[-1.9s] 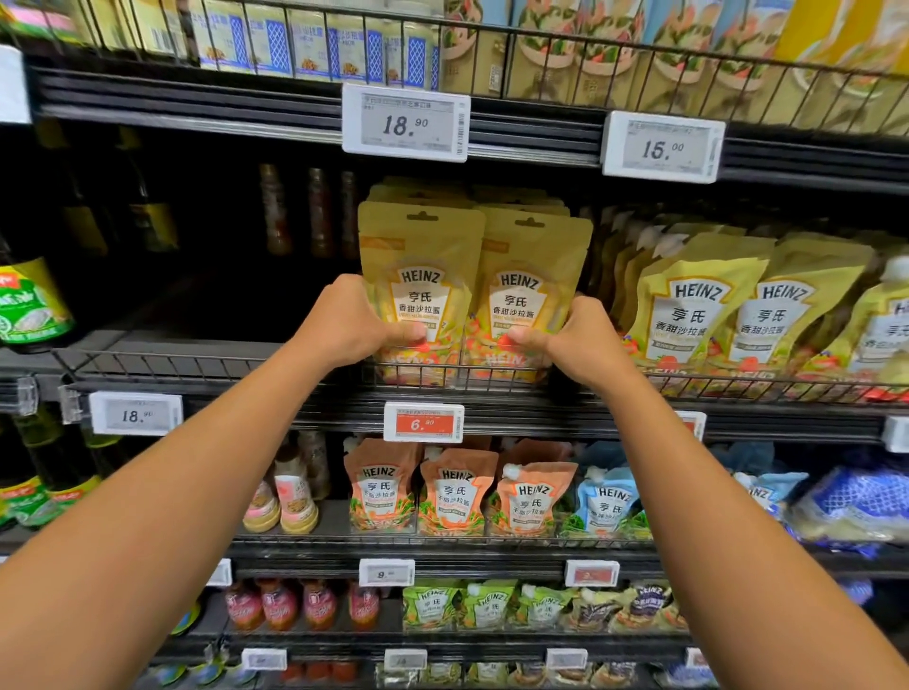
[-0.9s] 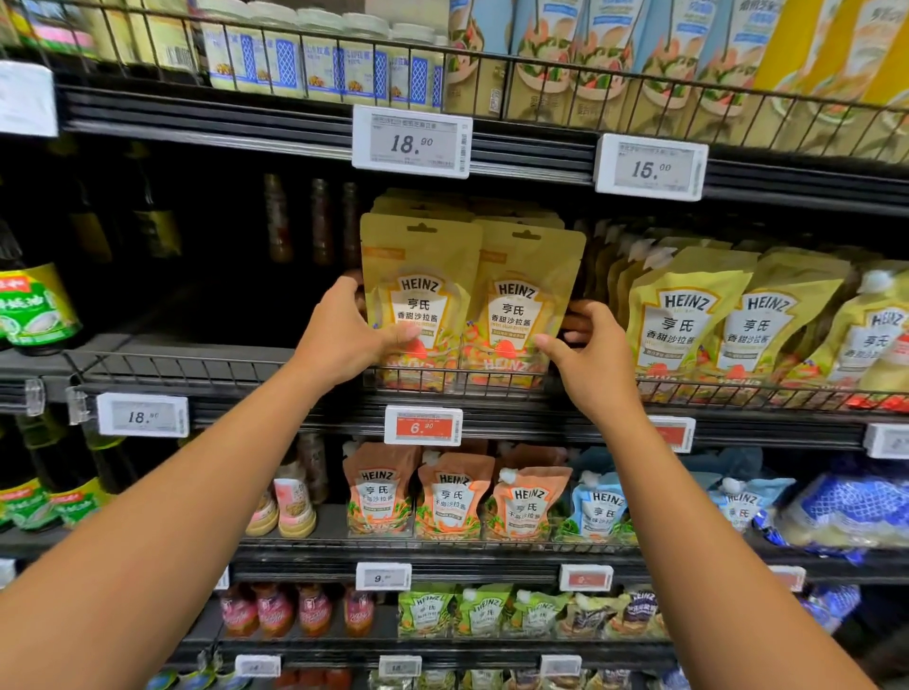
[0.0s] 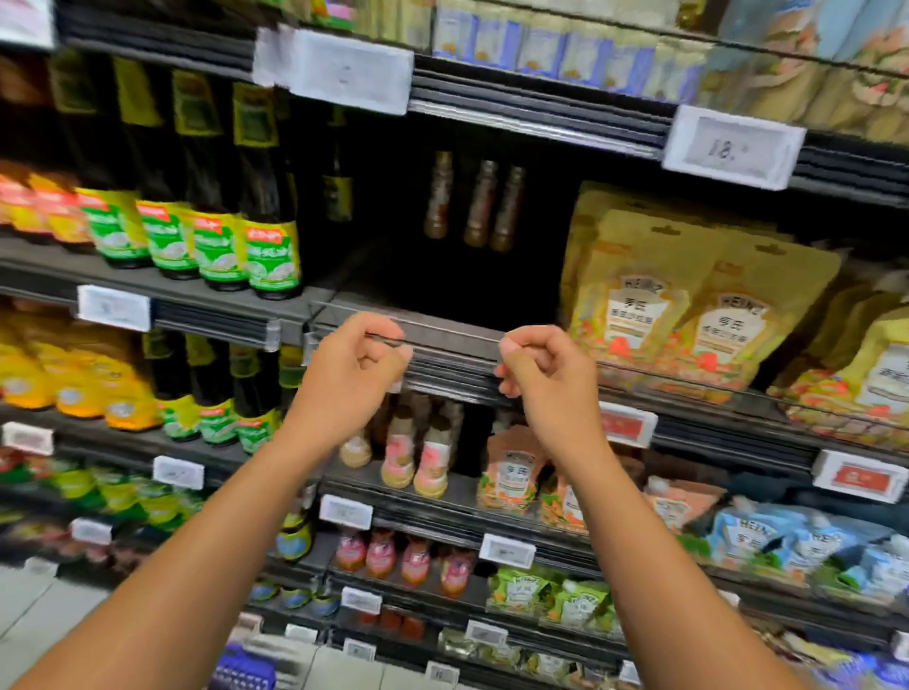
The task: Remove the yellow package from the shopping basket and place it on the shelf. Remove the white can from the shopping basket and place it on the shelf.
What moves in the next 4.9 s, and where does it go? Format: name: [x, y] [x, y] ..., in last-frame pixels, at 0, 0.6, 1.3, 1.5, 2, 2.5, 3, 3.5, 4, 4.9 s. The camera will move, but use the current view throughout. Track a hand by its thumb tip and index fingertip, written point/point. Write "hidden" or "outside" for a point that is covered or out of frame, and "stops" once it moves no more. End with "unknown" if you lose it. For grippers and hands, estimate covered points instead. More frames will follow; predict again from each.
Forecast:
left hand: [410, 348]/[404, 338] outside outside outside outside outside outside outside outside outside
right hand: [505, 347]/[508, 348] [116, 415]/[107, 423] outside outside outside outside outside outside outside outside

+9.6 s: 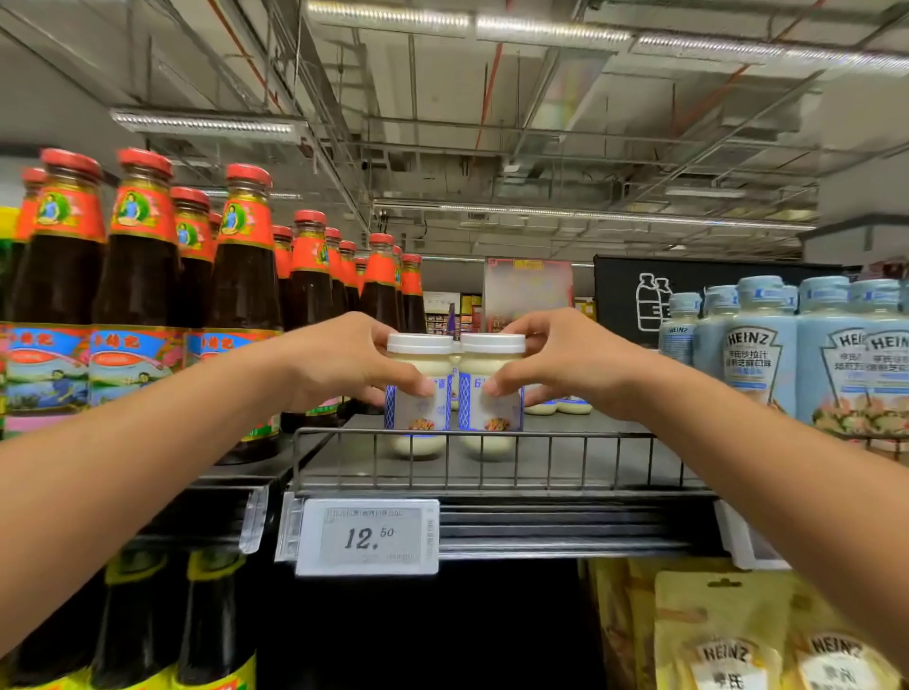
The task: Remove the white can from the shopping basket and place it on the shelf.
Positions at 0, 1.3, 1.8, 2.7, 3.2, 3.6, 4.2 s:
white mayonnaise jar with blue label: [491, 394] [466, 388] [461, 383] [462, 391] [462, 391] [462, 391] hidden
left hand: [430, 393]/[433, 377] [425, 392]/[425, 342] [420, 390]/[422, 341] [454, 319]/[444, 310] [379, 349]/[371, 339] [37, 644]/[27, 615] unknown
right hand: [487, 395]/[490, 361] [471, 394]/[469, 346] [465, 386]/[461, 343] [432, 337]/[445, 313] [413, 355]/[426, 341] [125, 613]/[145, 578] unknown

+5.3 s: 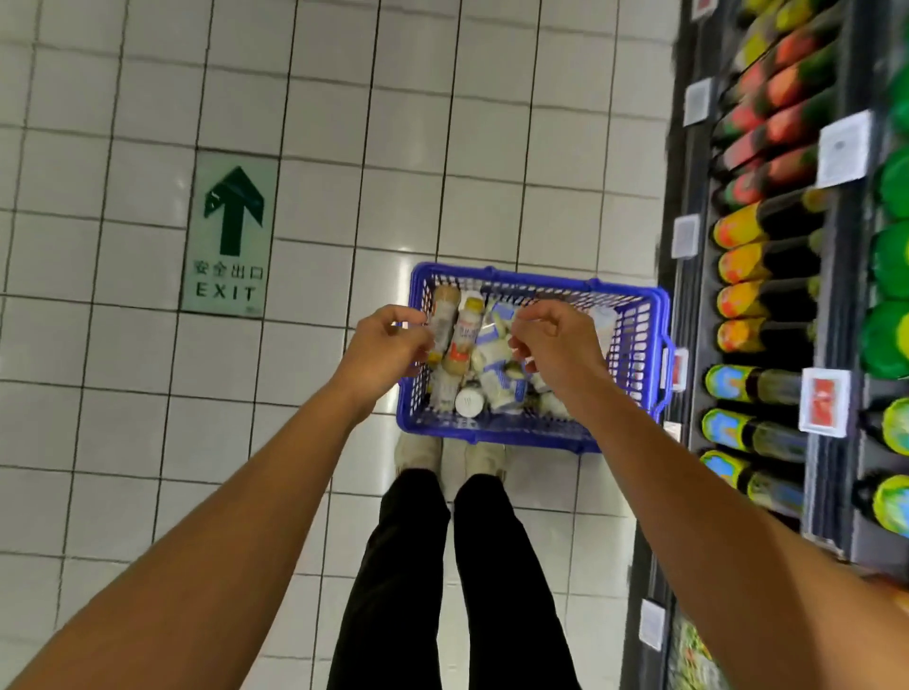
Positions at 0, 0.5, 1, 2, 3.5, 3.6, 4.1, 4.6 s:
sesame dressing bottle with yellow cap: [442, 322] [442, 322] [440, 328] [462, 353] [547, 269] [582, 260] hidden hidden
sesame dressing bottle with yellow cap: [464, 334] [464, 334] [468, 335] [499, 359] [717, 296] [816, 289] hidden hidden
left hand: [426, 333]/[427, 323] [442, 351]/[443, 345] [424, 330]/[457, 318] [474, 357]/[470, 351] [569, 217]/[598, 279] [625, 194]/[646, 260] unknown
right hand: [518, 322]/[516, 322] [478, 359]/[482, 356] [458, 349]/[471, 342] [487, 367]/[495, 359] [767, 302]/[706, 305] [894, 295]/[806, 306] unknown

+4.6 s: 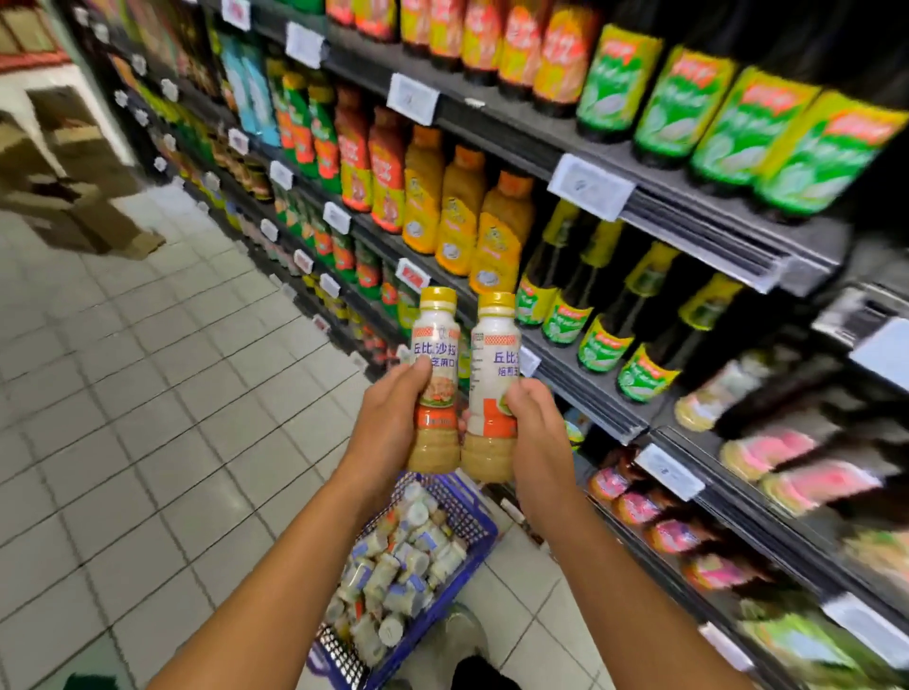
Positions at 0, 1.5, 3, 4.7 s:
sesame dressing bottle with yellow cap: [435, 378] outside outside outside
sesame dressing bottle with yellow cap: [493, 386] outside outside outside
left hand: [429, 357]/[453, 377] outside outside outside
right hand: [503, 380]/[486, 389] outside outside outside

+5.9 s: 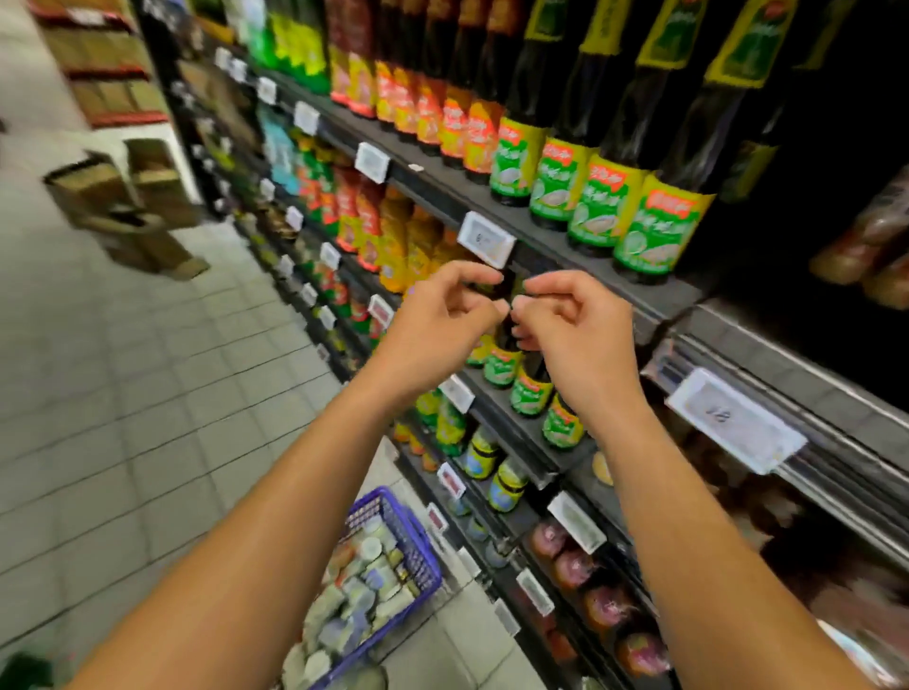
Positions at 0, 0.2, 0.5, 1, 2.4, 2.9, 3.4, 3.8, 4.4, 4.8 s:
white mayonnaise jar with blue label: hidden hidden hidden hidden [297, 589] [304, 592] [304, 594] [298, 595] [294, 565] [280, 530]
white mayonnaise jar with blue label: hidden hidden hidden [367, 549] [367, 549] [367, 549] [365, 549] [361, 554] [341, 551] [326, 527]
left hand: [503, 307]/[501, 282] [397, 343]/[394, 321] [243, 393]/[241, 373] [180, 464]/[176, 451] [301, 607]/[299, 598] [314, 601]/[297, 584] [314, 604]/[294, 586] [312, 605]/[292, 585] [283, 562]/[289, 574] [273, 537]/[282, 538]
right hand: [517, 303]/[525, 293] [416, 344]/[421, 334] [278, 388]/[280, 379] [228, 470]/[227, 464] [367, 575]/[378, 563] [358, 579]/[380, 555] [351, 557]/[373, 537] [350, 562]/[368, 541] [328, 563]/[345, 535] [314, 535]/[334, 507]

